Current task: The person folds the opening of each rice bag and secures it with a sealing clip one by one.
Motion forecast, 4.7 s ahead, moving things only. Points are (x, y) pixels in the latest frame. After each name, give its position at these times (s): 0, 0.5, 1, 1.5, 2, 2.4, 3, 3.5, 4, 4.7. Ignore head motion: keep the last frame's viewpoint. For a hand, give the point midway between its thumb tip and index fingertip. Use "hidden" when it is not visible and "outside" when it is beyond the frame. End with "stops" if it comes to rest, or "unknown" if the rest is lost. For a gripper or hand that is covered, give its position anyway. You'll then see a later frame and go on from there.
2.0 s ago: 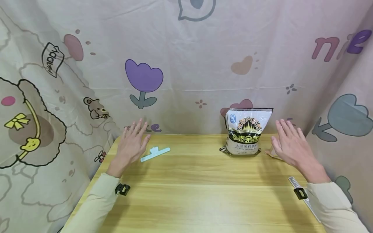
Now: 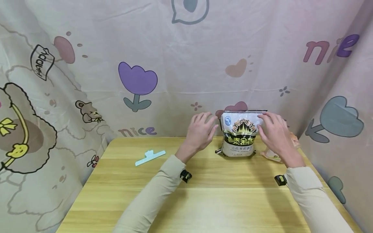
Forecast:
white rice bag with black and yellow label: (240, 134) (240, 134) (240, 135) (241, 135) (241, 136) (241, 137) (242, 141) (233, 148) (221, 159) (204, 170)
left hand: (214, 121) (230, 116) (236, 112) (236, 113) (235, 115) (235, 117) (234, 125) (223, 133) (208, 145) (190, 156)
right hand: (257, 121) (252, 115) (247, 111) (246, 111) (246, 112) (246, 114) (247, 121) (238, 129) (225, 139) (207, 150)

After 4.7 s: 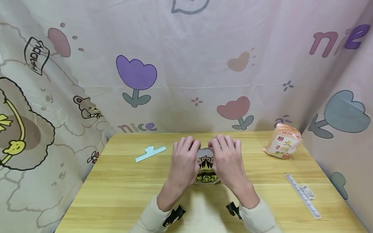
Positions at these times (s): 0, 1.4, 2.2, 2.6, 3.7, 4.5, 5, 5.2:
left hand: (191, 153) (188, 149) (183, 151) (182, 153) (182, 158) (187, 153) (192, 151) (194, 149)
right hand: (208, 146) (210, 147) (197, 148) (192, 148) (195, 149) stops

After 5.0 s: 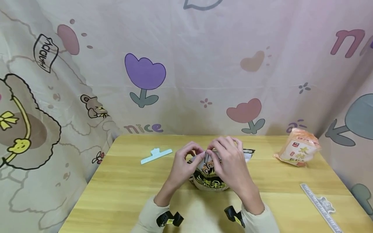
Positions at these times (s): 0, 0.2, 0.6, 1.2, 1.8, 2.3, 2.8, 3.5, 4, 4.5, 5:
left hand: (202, 155) (204, 153) (202, 152) (203, 153) (199, 155) (192, 159) (188, 162) (198, 157) (202, 153) (198, 155) (193, 158)

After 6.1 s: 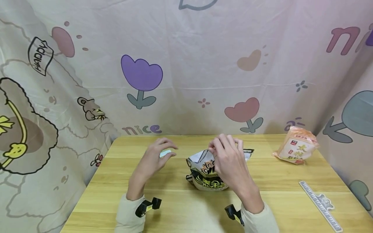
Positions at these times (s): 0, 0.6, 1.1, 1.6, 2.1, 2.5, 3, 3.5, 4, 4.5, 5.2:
light teal sealing clip: (161, 154) (161, 154) (158, 156) (158, 155) (158, 156) (158, 156) (158, 155) (159, 154) (158, 149) (159, 147) (165, 143)
left hand: (173, 153) (153, 146) (153, 147) (151, 151) (150, 153) (152, 154) (153, 155) (152, 153) (150, 149) (150, 148) (155, 145)

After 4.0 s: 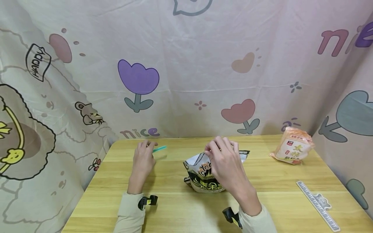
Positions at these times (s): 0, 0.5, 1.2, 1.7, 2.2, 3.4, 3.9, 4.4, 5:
light teal sealing clip: (153, 151) (153, 149) (158, 145) (163, 145) (171, 148) (185, 152) (188, 153) (191, 155) (193, 156)
left hand: (148, 152) (148, 150) (152, 147) (158, 147) (162, 149) (173, 150) (177, 151) (182, 153) (183, 153)
right hand: (203, 153) (203, 153) (203, 153) (203, 153) (203, 153) (203, 153) (203, 153) (204, 153) (218, 151)

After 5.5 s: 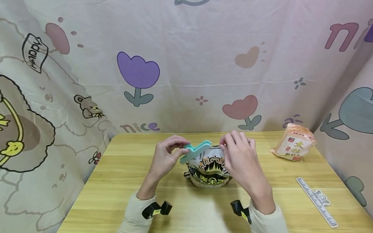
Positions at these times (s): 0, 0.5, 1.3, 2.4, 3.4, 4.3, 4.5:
light teal sealing clip: (195, 151) (198, 151) (200, 151) (201, 150) (201, 149) (216, 145) (219, 145)
left hand: (185, 149) (189, 148) (191, 148) (192, 148) (195, 149) (220, 147) (220, 146)
right hand: (219, 147) (218, 147) (221, 148) (219, 148) (222, 147) (229, 147) (231, 147)

